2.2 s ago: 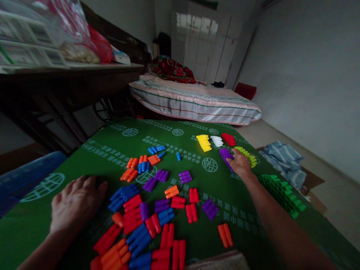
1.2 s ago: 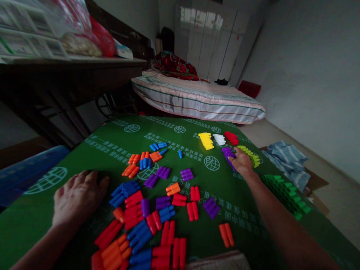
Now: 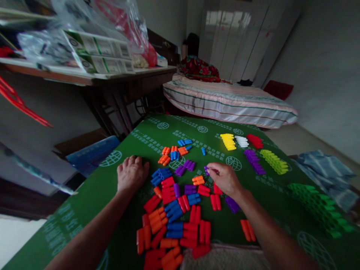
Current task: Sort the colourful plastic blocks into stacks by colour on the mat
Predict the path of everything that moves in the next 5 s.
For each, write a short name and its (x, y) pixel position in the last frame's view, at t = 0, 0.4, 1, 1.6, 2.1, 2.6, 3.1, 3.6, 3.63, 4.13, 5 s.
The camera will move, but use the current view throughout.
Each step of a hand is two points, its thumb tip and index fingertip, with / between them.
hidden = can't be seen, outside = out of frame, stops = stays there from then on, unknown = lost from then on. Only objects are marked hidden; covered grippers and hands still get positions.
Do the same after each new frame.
purple plastic block: (180, 170) (180, 170) (210, 174) (239, 177) (241, 179) (241, 179) (241, 180) (241, 180) (241, 181) (241, 180) (259, 165)
right hand: (209, 171)/(204, 170) (189, 172)/(185, 166) (175, 174)/(175, 172) (237, 180)/(236, 171) (242, 184)/(239, 176) (243, 184)/(240, 177) (242, 184)/(239, 177) (242, 184)/(240, 178) (242, 184)/(240, 178) (242, 184)/(240, 178) (256, 163)/(260, 157)

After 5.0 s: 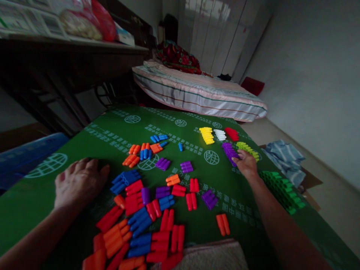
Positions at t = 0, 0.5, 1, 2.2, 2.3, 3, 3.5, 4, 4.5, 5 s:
purple plastic block: (235, 159) (235, 159) (236, 162) (238, 165) (241, 162) (238, 162) (238, 162) (236, 164) hidden hidden
purple plastic block: (210, 199) (210, 199) (210, 199) hidden hidden hidden hidden hidden (213, 180) (212, 178)
right hand: (232, 157)/(236, 151) (231, 157)/(235, 151) (246, 155)/(246, 154) (237, 172)/(238, 165) (241, 166)/(241, 160) (238, 165)/(239, 159) (238, 166)/(239, 159) (237, 168)/(238, 162) (216, 185)/(214, 179) (184, 191)/(179, 190)

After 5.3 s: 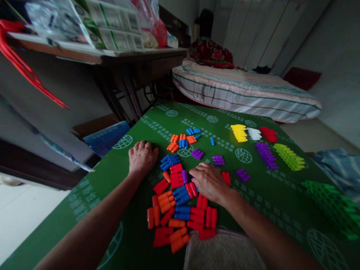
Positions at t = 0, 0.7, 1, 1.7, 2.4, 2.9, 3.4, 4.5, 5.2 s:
purple plastic block: (204, 173) (218, 171) (225, 169) (262, 186) (271, 176) (274, 160) (273, 160) (273, 161) hidden
right hand: (194, 178)/(193, 181) (196, 181)/(194, 183) (225, 173)/(218, 168) (259, 187)/(259, 182) (273, 180)/(270, 171) (274, 165)/(278, 152) (273, 164)/(278, 151) (271, 174)/(269, 169) (251, 178)/(248, 171)

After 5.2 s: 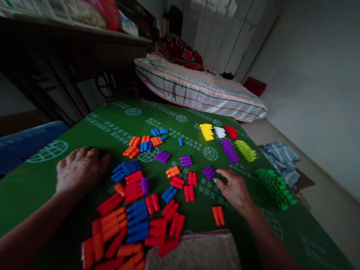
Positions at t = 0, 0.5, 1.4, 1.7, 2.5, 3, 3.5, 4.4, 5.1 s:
left hand: (109, 156)/(100, 155) (108, 156)/(99, 155) (106, 155)/(98, 155) (106, 154)/(98, 154) (104, 155)/(98, 156) (104, 157)/(98, 156) (104, 160)/(97, 158) (123, 139)/(116, 141) (124, 139)/(116, 139)
right hand: (216, 178)/(214, 172) (211, 179)/(209, 172) (210, 175)/(208, 169) (210, 175)/(208, 169) (209, 175)/(208, 169) (210, 176)/(208, 170) (209, 178)/(209, 173) (208, 178)/(208, 171) (209, 176)/(207, 169)

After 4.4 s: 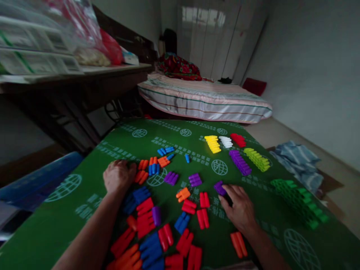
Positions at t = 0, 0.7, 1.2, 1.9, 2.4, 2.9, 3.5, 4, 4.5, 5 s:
purple plastic block: (220, 188) (221, 187) (243, 161) (243, 160) (242, 160) (246, 163) (244, 162) (244, 162) hidden hidden
right hand: (223, 195)/(222, 187) (224, 193)/(221, 186) (244, 164)/(246, 161) (242, 158)/(243, 157) (240, 159)/(242, 157) (246, 154)/(247, 155) (241, 158)/(245, 154) (240, 158)/(244, 154) (244, 156)/(247, 154) (204, 184)/(197, 177)

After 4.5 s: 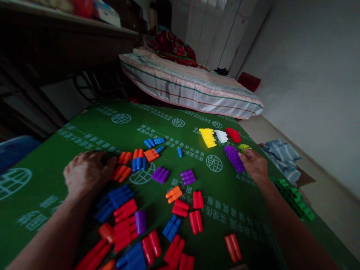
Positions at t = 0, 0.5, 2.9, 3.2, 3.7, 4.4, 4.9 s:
purple plastic block: (188, 177) (188, 178) (240, 163) (241, 163) (241, 164) hidden hidden
right hand: (240, 153)/(242, 151) (197, 183)/(190, 175) (240, 164)/(242, 159) (242, 163)/(243, 159) (249, 160)/(247, 160) (191, 196)/(184, 194) (143, 233)/(144, 231)

